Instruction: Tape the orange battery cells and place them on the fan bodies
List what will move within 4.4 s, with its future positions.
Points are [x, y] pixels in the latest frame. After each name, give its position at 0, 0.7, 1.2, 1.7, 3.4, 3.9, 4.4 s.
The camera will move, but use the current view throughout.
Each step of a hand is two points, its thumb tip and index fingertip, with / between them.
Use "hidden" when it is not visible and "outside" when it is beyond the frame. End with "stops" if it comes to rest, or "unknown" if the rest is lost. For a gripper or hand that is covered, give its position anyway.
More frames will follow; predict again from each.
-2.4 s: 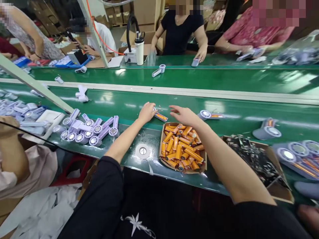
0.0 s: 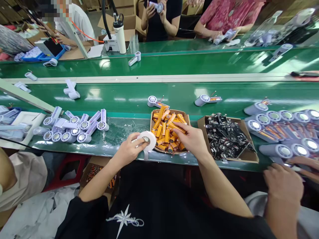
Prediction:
white tape roll: [147, 140] [136, 147] stops
lavender fan body: [71, 86] [71, 86] [89, 73] [70, 132] [80, 186] [89, 178] [105, 166]
lavender fan body: [73, 94] [73, 94] [90, 83] [99, 136] [115, 126] stops
left hand: [140, 146]/[148, 143] [86, 93]/[74, 93] [89, 90]/[81, 89] [95, 144]/[93, 137] [100, 181]/[98, 182] unknown
right hand: [175, 128]/[174, 124] [177, 139]/[176, 129] unknown

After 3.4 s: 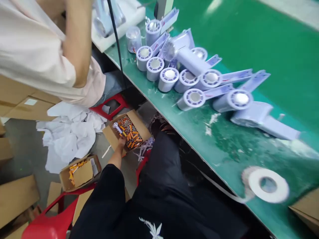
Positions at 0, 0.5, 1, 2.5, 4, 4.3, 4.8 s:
lavender fan body: [119, 129] [142, 139] [202, 164] [277, 145] stops

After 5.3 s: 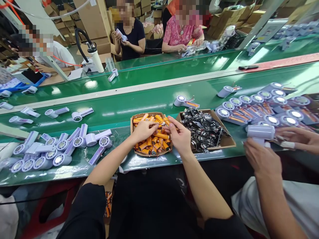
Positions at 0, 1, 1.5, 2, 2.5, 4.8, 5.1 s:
white tape roll: [121, 157] [121, 157] [120, 155] [125, 162] [129, 161] [116, 156] [116, 156]
lavender fan body: [101, 149] [101, 149] [101, 149] [101, 149] [101, 149] [124, 110] [130, 111]
orange battery cell: [168, 124] [170, 121] [151, 151] [140, 154] [143, 147] [189, 150] [187, 150]
left hand: [159, 125]/[158, 131] [157, 126]/[159, 125] [116, 164]/[119, 154] [116, 170]/[127, 167] [130, 167]/[137, 161] [124, 109]/[123, 110] [130, 105]/[130, 105]
right hand: [169, 124]/[167, 119] [168, 122]/[169, 113] [156, 145]/[149, 141] [140, 155]/[137, 151] [142, 148]/[143, 139] [186, 150]/[192, 143] [185, 150]/[191, 143]

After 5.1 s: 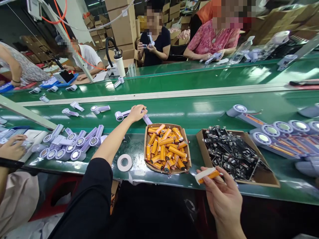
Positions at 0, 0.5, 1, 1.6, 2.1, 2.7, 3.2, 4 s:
white tape roll: [125, 163] [125, 163] [125, 163] [125, 163] [125, 163] [119, 160] [138, 162] [141, 169]
lavender fan body: [145, 117] [147, 118] [154, 115] [156, 113] [169, 115] stops
orange battery cell: [208, 175] [189, 146] [156, 110] [159, 115] [161, 120] stops
left hand: [146, 111]/[146, 111] [149, 114]/[149, 117] [156, 109]/[155, 109] [158, 108]/[159, 110] [137, 154]/[140, 151] [118, 168]/[124, 166] [135, 169]/[142, 167] [134, 176]/[142, 173]
right hand: [205, 174]/[213, 167] [194, 157]/[201, 147] [159, 113]/[158, 109] [157, 120]/[157, 118] [175, 147]/[174, 141] [143, 209]/[149, 207] [159, 144]/[166, 142] [153, 178]/[149, 165]

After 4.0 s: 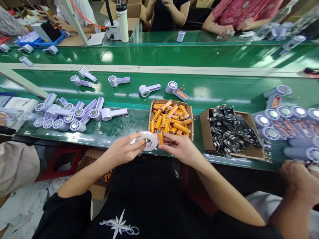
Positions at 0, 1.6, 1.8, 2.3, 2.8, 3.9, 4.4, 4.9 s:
white tape roll: [147, 141] [124, 135] [124, 135] [124, 135] [124, 135] [124, 135] [124, 135] [125, 139]
lavender fan body: [149, 90] [152, 97] [152, 95] [153, 96] [155, 95] [161, 94] [186, 87] [186, 87]
orange battery cell: [160, 139] [173, 130] [185, 102] [157, 91] [158, 96] [164, 92] [189, 85] [189, 85]
left hand: [139, 147]/[147, 145] [154, 96]/[152, 94] [150, 99]/[150, 98] [157, 93]/[154, 93] [159, 92]/[157, 93] [161, 91]/[160, 91] [125, 142]/[124, 131] [126, 150]/[130, 146]
right hand: [159, 148]/[155, 137] [170, 136]/[172, 126] [181, 108]/[187, 99] [157, 96]/[154, 91] [160, 100]/[157, 97] [165, 96]/[163, 98] [155, 129]/[149, 123] [143, 149]/[142, 145]

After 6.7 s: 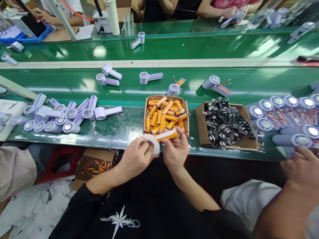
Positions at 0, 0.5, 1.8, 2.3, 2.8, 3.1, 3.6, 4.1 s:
white tape roll: [150, 145] [119, 135] [124, 137] [124, 137] [124, 137] [120, 138] [123, 136] [128, 136]
lavender fan body: [150, 77] [150, 77] [153, 86] [155, 86] [155, 80] [158, 82] stops
orange battery cell: [169, 135] [186, 122] [165, 78] [159, 86] [163, 87] [166, 88] [170, 87] [170, 87]
left hand: [154, 151]/[154, 145] [124, 127]/[126, 122] [153, 86]/[154, 87] [159, 82]/[156, 84] [154, 83]/[155, 75] [123, 133]/[123, 126] [121, 144]/[126, 141] [122, 142]/[130, 139]
right hand: [162, 136]/[171, 123] [185, 123]/[192, 113] [164, 81]/[163, 73] [159, 90]/[158, 86] [158, 89]/[156, 89] [161, 89]/[158, 88] [130, 162]/[139, 168] [154, 130]/[151, 129]

